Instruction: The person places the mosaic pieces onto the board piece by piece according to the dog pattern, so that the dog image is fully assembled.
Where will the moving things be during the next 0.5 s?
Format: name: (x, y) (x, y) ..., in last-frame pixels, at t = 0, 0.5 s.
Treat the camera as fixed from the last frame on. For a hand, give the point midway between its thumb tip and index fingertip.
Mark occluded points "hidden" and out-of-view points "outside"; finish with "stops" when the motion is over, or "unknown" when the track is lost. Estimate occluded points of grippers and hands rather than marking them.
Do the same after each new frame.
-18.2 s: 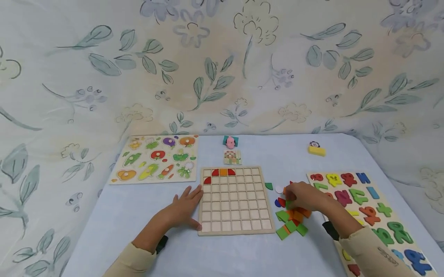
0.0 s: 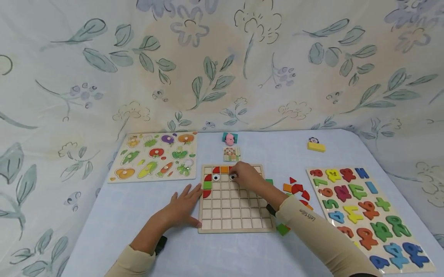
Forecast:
right hand: (232, 178) (284, 175)

